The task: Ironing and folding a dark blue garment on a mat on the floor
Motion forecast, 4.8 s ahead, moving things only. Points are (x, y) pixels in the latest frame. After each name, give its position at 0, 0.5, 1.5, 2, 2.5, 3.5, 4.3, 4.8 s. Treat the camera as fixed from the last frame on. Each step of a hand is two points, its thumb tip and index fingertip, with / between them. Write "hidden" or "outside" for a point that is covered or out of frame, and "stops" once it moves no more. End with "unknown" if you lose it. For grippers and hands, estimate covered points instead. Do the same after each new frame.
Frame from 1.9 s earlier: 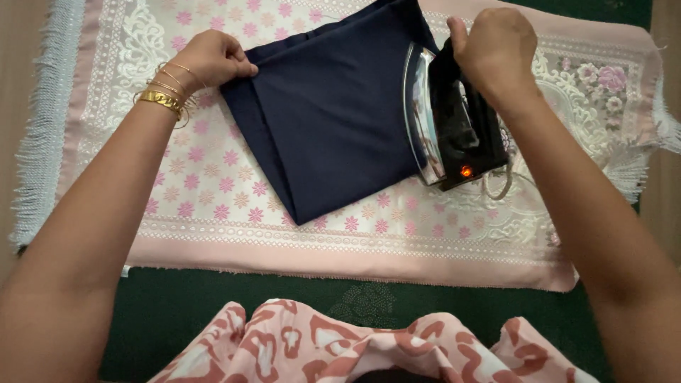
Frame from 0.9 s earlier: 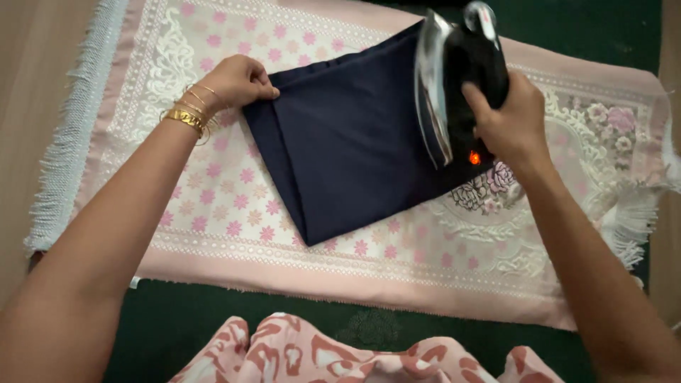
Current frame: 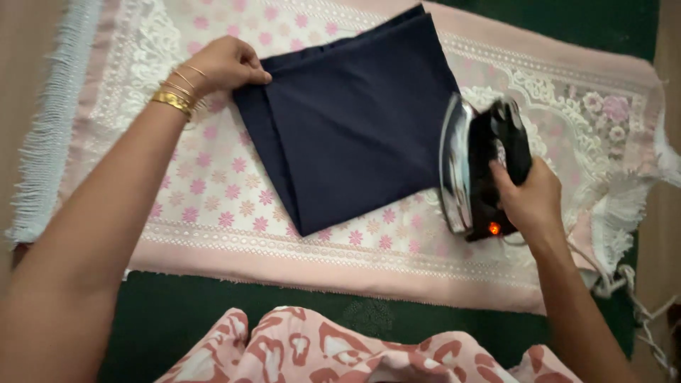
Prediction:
black and chrome clothes iron: (484, 165) (394, 117) (332, 138) (327, 188) (323, 191) (400, 157) (416, 144) (486, 189)
folded dark blue garment: (346, 122) (334, 126) (360, 112) (359, 119) (354, 119) (341, 125) (334, 131) (341, 132)
right hand: (493, 163)/(509, 172) (403, 113)/(426, 107) (344, 139)/(358, 123) (352, 200)/(352, 175) (347, 205)/(346, 179) (422, 163)/(431, 148) (431, 142)/(450, 132) (494, 175)/(503, 185)

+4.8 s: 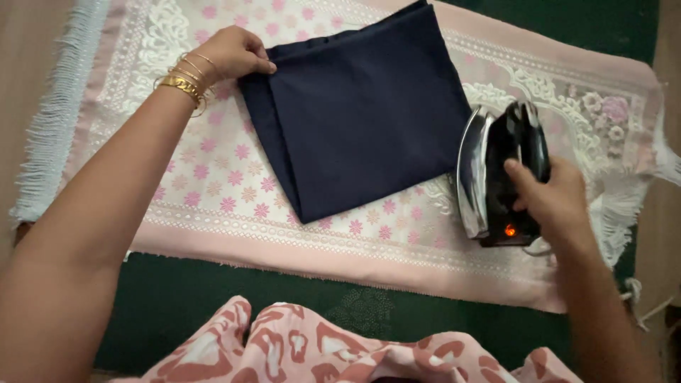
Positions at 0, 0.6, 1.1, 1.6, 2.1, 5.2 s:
black and chrome clothes iron: (502, 173) (461, 78) (383, 60) (380, 50) (372, 74) (298, 175)
folded dark blue garment: (353, 115) (347, 110) (333, 111) (334, 107) (329, 114) (363, 115)
left hand: (272, 66)/(260, 63) (265, 60)/(254, 61) (260, 55)/(251, 56) (262, 49)/(252, 47) (251, 54)/(243, 51) (252, 62)/(240, 72)
right hand: (511, 159)/(520, 170) (473, 63)/(491, 70) (389, 47)/(412, 46) (381, 38)/(405, 46) (378, 60)/(401, 59) (321, 198)/(330, 174)

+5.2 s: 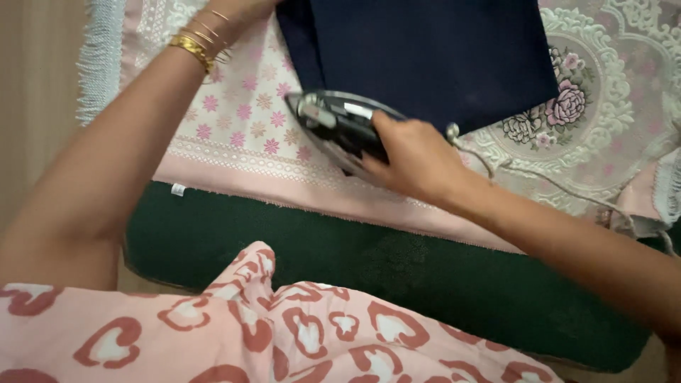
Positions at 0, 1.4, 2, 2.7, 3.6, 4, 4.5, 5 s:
black and chrome clothes iron: (346, 130) (574, 103) (595, 40) (589, 39) (539, 41) (503, 45) (413, 76) (394, 142)
folded dark blue garment: (415, 59) (401, 56) (403, 52) (404, 52) (389, 54) (386, 52) (399, 49) (407, 50)
left hand: outside/(278, 6) (319, 8)/outside outside outside (286, 16)/(282, 2) (284, 8)/outside (281, 11)/outside (299, 14)/(280, 1)
right hand: (370, 156)/(381, 129) (591, 92)/(597, 110) (615, 20)/(619, 40) (612, 18)/(616, 41) (558, 34)/(576, 36) (513, 35)/(523, 42) (430, 67)/(448, 53) (424, 153)/(431, 126)

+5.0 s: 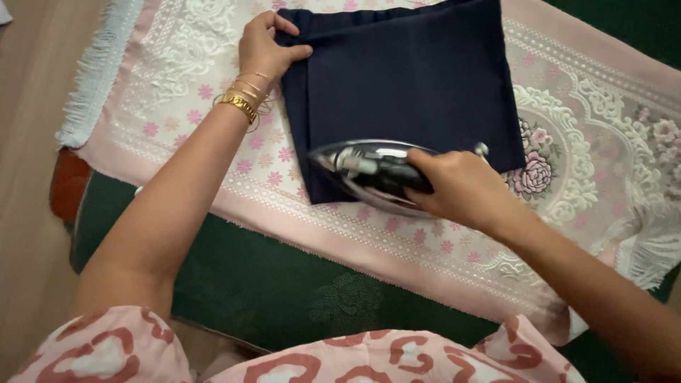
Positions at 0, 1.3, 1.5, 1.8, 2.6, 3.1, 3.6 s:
black and chrome clothes iron: (381, 176) outside outside outside hidden hidden hidden
folded dark blue garment: (402, 94) (376, 81) (353, 86) (349, 88) (420, 93) (425, 93) outside
left hand: (309, 49)/(293, 35) (303, 42)/(287, 36) (288, 47)/(270, 56) (280, 49)/(272, 56) (336, 77)/(322, 84) (348, 44)/outside outside
right hand: (407, 189)/(416, 165) outside outside outside (548, 146)/(561, 143) (543, 110)/(542, 109) outside

